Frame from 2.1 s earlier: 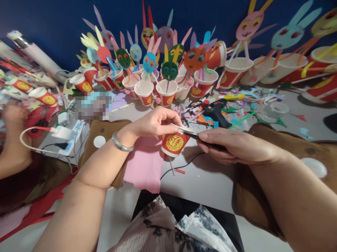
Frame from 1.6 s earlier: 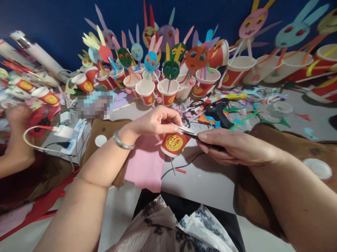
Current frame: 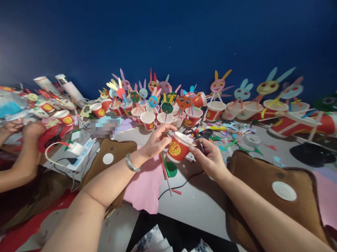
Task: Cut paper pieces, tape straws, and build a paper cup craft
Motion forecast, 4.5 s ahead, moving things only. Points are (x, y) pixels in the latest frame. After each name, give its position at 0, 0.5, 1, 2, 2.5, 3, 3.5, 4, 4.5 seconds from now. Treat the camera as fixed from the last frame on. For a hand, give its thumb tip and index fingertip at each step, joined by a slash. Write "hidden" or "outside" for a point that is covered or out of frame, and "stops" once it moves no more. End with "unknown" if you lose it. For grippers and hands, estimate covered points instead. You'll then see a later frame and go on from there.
red paper cup with gold emblem: (179, 147) (185, 142) (184, 141) (179, 143) (183, 140) (186, 143) (183, 146) (182, 148) (177, 145)
small dark scissors: (201, 146) (198, 150) (201, 148) (197, 148) (200, 149) (209, 143) (200, 150) (198, 144) (189, 151)
left hand: (172, 139)/(176, 131) (180, 140)/(176, 140) (176, 137)/(173, 139) (181, 140)/(177, 132) (187, 157)/(181, 131) (181, 156)/(181, 124) (187, 161)/(183, 126) (182, 143)/(181, 145) (176, 139)/(176, 140)
right hand: (188, 146)/(192, 148) (188, 150)/(192, 153) (189, 148)/(194, 152) (189, 148)/(190, 153) (190, 148)/(191, 150) (193, 147)/(194, 131) (184, 152)/(186, 145) (190, 143)/(188, 139) (183, 151)/(185, 154)

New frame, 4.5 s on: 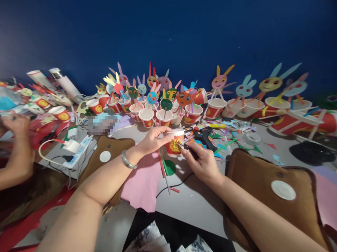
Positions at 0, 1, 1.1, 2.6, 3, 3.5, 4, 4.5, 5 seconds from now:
red paper cup with gold emblem: (175, 143) (173, 139) (173, 139) (177, 146) (180, 144) (182, 143) (180, 139) (179, 137) (180, 143)
left hand: (175, 137)/(174, 138) (175, 138)/(172, 140) (175, 138)/(172, 140) (180, 140)/(176, 141) (179, 138)/(177, 139) (181, 138)/(177, 140) (177, 135)/(174, 137) (179, 141)/(176, 141) (180, 145)/(177, 144)
right hand: (181, 149)/(184, 152) (182, 148)/(187, 151) (182, 148)/(187, 152) (186, 149)/(191, 158) (185, 147)/(192, 158) (186, 145)/(190, 154) (184, 148)/(186, 152) (184, 149)/(189, 150) (186, 151)/(190, 159)

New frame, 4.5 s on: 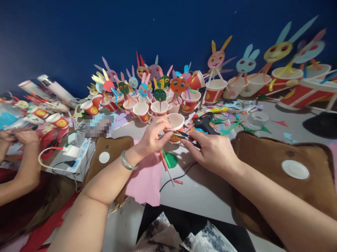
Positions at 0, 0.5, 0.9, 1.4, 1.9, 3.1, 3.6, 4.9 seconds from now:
red paper cup with gold emblem: (174, 128) (177, 134) (179, 135) (181, 134) (182, 133) (182, 134) (183, 140) (182, 135)
small dark scissors: (188, 138) (192, 142) (193, 141) (191, 138) (190, 138) (200, 138) (196, 133) (199, 133)
left hand: (175, 132)/(172, 133) (177, 137)/(174, 136) (177, 135)/(174, 135) (176, 132)/(174, 132) (178, 130)/(175, 132) (176, 129)/(174, 130) (177, 133)/(176, 132) (164, 125)/(168, 123)
right hand: (183, 140)/(189, 140) (184, 142)/(190, 150) (186, 141)/(188, 147) (183, 137)/(190, 148) (184, 137)/(186, 142) (181, 140)/(192, 135) (181, 141)/(177, 136) (178, 139)/(183, 135)

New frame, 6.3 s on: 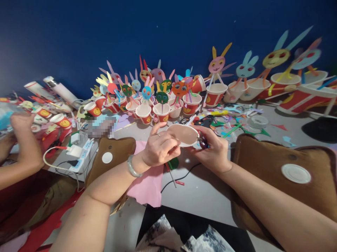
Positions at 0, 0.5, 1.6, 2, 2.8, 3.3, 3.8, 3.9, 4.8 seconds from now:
red paper cup with gold emblem: (184, 135) (187, 135) (185, 130) (179, 132) (180, 129) (183, 140) (184, 143) (183, 142) (183, 132)
small dark scissors: (202, 142) (206, 141) (202, 138) (203, 136) (204, 132) (198, 137) (193, 135) (193, 136) (197, 141)
left hand: (177, 145)/(177, 147) (177, 144)/(177, 147) (184, 139)/(178, 141) (177, 128)/(177, 132) (180, 139)/(180, 139) (181, 133)/(178, 135) (179, 139)/(177, 140) (178, 138)/(176, 139) (185, 141)/(182, 139)
right hand: (185, 142)/(188, 128) (186, 140)/(192, 125) (189, 138)/(191, 120) unknown

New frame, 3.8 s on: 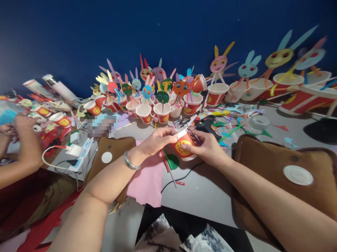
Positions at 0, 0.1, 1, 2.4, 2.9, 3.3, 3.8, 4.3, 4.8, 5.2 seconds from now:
red paper cup with gold emblem: (184, 143) (184, 143) (184, 132) (180, 132) (181, 137) (177, 149) (175, 152) (176, 152) (177, 157) (175, 153)
small dark scissors: (194, 136) (193, 136) (198, 142) (198, 140) (205, 137) (195, 143) (192, 146) (189, 147) (186, 157) (191, 152)
left hand: (179, 139)/(178, 140) (179, 138)/(177, 139) (186, 142)/(182, 139) (184, 142)/(183, 143) (177, 131)/(176, 134) (181, 135)/(177, 140) (181, 135)/(178, 143) (183, 137)/(178, 144) (186, 137)/(178, 147) (181, 132)/(175, 142)
right hand: (179, 144)/(181, 138) (180, 143)/(183, 135) (187, 140)/(189, 141) (190, 142)/(190, 142) (196, 134)/(193, 131) (189, 143)/(185, 142) (189, 145)/(183, 143) (193, 149)/(184, 145) (192, 151)/(182, 147) (187, 151)/(186, 147)

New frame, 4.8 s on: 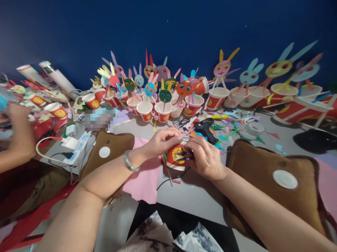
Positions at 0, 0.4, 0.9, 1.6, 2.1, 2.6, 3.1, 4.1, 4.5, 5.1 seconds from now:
red paper cup with gold emblem: (177, 155) (175, 152) (173, 150) (173, 151) (174, 150) (177, 151) (182, 131) (178, 134) (179, 134) (180, 136)
small dark scissors: (185, 156) (190, 152) (187, 141) (186, 140) (194, 141) (194, 139) (206, 130) (198, 144) (199, 132) (198, 137)
left hand: (187, 137)/(178, 146) (183, 132)/(175, 141) (181, 130)/(172, 139) (181, 129)/(173, 138) (179, 129)/(173, 138) (181, 136)/(174, 142) (184, 145)/(177, 116) (187, 149)/(180, 129) (189, 153)/(181, 121) (184, 141)/(179, 138)
right hand: (191, 151)/(182, 147) (187, 151)/(186, 147) (183, 144)/(189, 145) (182, 143)/(191, 148) (193, 137)/(196, 148) (187, 139)/(189, 141) (196, 132)/(197, 134) (186, 142)/(190, 132) (188, 134)/(185, 131) (186, 135)/(186, 130)

